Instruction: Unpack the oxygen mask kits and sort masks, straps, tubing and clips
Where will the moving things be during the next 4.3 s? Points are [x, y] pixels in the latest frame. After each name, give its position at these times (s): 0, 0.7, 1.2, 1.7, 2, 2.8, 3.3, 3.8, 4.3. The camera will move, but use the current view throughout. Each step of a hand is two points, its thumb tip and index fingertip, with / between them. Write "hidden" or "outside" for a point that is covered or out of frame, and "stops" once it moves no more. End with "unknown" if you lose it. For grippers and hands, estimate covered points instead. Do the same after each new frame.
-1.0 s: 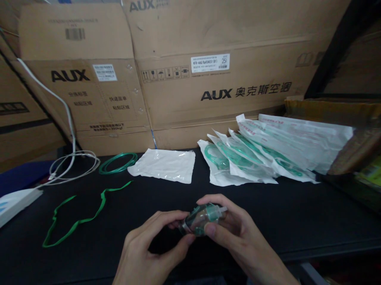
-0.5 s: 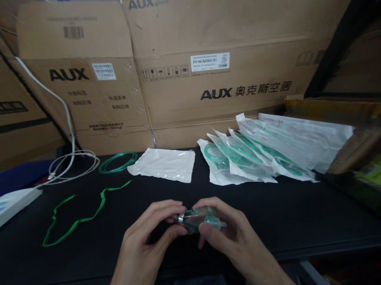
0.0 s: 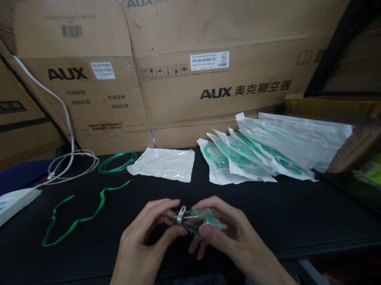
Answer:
clear green oxygen mask with metal nose clip: [199, 220] [192, 219] [192, 219] [189, 220] [188, 218] [187, 218] [185, 221] [181, 223] [184, 225]
left hand: [180, 224]/[178, 207] [181, 218]/[175, 215] [180, 219]/[178, 209] [180, 220]/[181, 210] [179, 220]/[178, 211] [178, 215]/[181, 208] [178, 216]/[179, 211] [177, 214]/[180, 209] [179, 219]/[181, 213]
right hand: [198, 226]/[193, 218] [189, 238]/[187, 211] [194, 227]/[189, 209] [187, 228]/[187, 219] [186, 226]/[187, 219] [186, 220]/[186, 220] [183, 225]/[188, 231] [182, 234]/[179, 233] [186, 225]/[178, 225]

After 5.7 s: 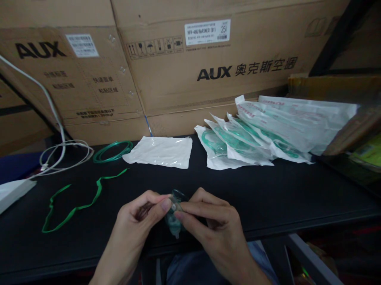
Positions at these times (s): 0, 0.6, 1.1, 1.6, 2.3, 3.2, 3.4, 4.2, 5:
clear green oxygen mask with metal nose clip: [175, 214] [178, 209] [178, 211] [191, 231] [185, 211] [188, 203] [203, 196] [204, 179] [205, 182]
green elastic strap: [80, 208] [80, 208] [80, 208] [80, 208] [80, 208] [80, 208] [80, 208] [114, 211] [122, 234]
left hand: [171, 199]/[169, 211] [170, 204]/[171, 205] [171, 202]/[170, 206] [175, 211]/[177, 212] [168, 197]/[163, 222] [174, 198]/[180, 215] [165, 197]/[171, 205] [185, 193]/[185, 195] [191, 198]/[197, 195]
right hand: [175, 216]/[167, 211] [180, 213]/[171, 203] [178, 213]/[170, 206] [187, 209]/[183, 220] [197, 189]/[183, 183] [180, 214]/[180, 192] [196, 204]/[195, 187] [209, 176]/[200, 168] [209, 185]/[202, 173]

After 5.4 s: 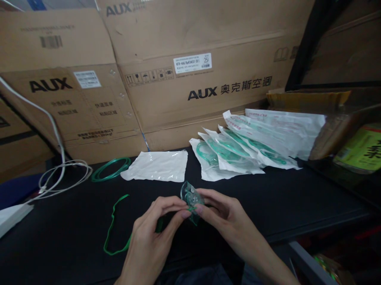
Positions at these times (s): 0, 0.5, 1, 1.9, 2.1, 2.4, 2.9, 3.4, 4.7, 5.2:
green elastic strap: [118, 252] [121, 248] [122, 247] [122, 248] [122, 247] [123, 246] [123, 246] [148, 230] [181, 252] [179, 253]
left hand: [185, 212]/[185, 208] [189, 218]/[192, 207] [192, 220]/[198, 205] [185, 214]/[190, 206] [183, 215]/[188, 208] [181, 213]/[185, 205] [187, 217]/[194, 207] [120, 194]/[116, 192] [175, 200]/[177, 204] [174, 201]/[175, 209]
right hand: [193, 207]/[189, 195] [196, 211]/[196, 206] [196, 211]/[196, 218] [193, 210]/[191, 217] [204, 198]/[203, 209] [208, 194]/[207, 202] [191, 211]/[187, 189] [191, 212]/[187, 195] [197, 209]/[197, 191] [192, 222]/[199, 200]

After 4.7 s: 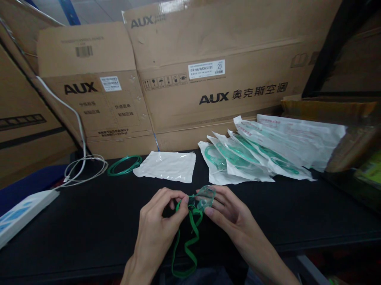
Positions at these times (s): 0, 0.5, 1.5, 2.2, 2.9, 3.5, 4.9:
clear green oxygen mask with metal nose clip: [204, 199] [203, 206] [196, 211] [203, 224] [188, 217] [199, 199] [213, 195]
green elastic strap: [189, 247] [187, 247] [184, 250] [186, 223] [188, 244] [183, 244] [190, 216]
left hand: [184, 198]/[186, 202] [183, 200]/[184, 207] [187, 201]/[189, 203] [199, 219]/[202, 207] [189, 217]/[194, 213] [196, 210]/[192, 194] [131, 169]/[126, 168]
right hand: [205, 209]/[206, 193] [200, 221]/[207, 201] [201, 223]/[203, 211] [202, 211]/[199, 215] [227, 202]/[221, 205] [195, 221]/[198, 189] [215, 204]/[212, 189]

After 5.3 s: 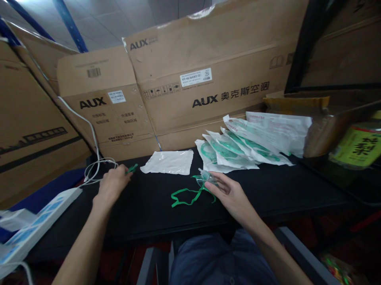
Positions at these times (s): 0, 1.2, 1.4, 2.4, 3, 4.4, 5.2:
clear green oxygen mask with metal nose clip: [205, 179] [209, 183] [190, 193] [200, 192] [201, 194] [194, 190] [191, 185]
green elastic strap: [188, 196] [211, 216] [199, 225] [199, 227] [200, 229] [203, 221] [198, 215]
coiled green tubing: [131, 169] [168, 204] [166, 204] [175, 218] stops
left hand: [131, 174]/[127, 175] [149, 198]/[148, 202] [148, 191]/[147, 192] [183, 189]/[187, 188] [184, 193]/[188, 192] [183, 191]/[185, 191] [181, 187]/[183, 183]
right hand: [205, 184]/[204, 175] [198, 186]/[200, 186] [181, 199]/[186, 197] [192, 196]/[193, 190] [192, 200]/[191, 191] [189, 193]/[187, 192] [188, 189]/[183, 185]

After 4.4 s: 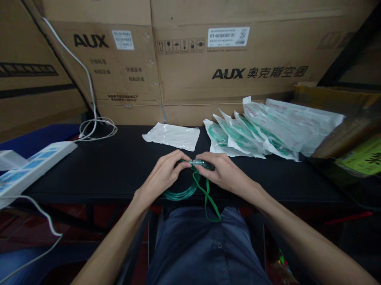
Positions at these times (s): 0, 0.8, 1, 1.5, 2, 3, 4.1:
clear green oxygen mask with metal nose clip: [201, 165] [199, 160] [200, 153] [198, 162] [197, 155] [203, 161] [223, 158]
green elastic strap: [207, 194] [202, 189] [204, 182] [198, 184] [199, 173] [218, 160] [233, 153]
coiled green tubing: [180, 184] [181, 185] [178, 180] [177, 190] [179, 192] [197, 184] [211, 176]
left hand: [190, 164]/[191, 165] [188, 160]/[190, 157] [177, 168]/[171, 160] [171, 166]/[176, 163] [182, 163]/[187, 157] [185, 173]/[195, 167] [195, 145]/[189, 140]
right hand: [197, 167]/[194, 166] [195, 162]/[190, 159] [198, 161]/[190, 158] [200, 168]/[192, 165] [194, 208]/[179, 214] [205, 155]/[206, 168] [226, 152]/[227, 144]

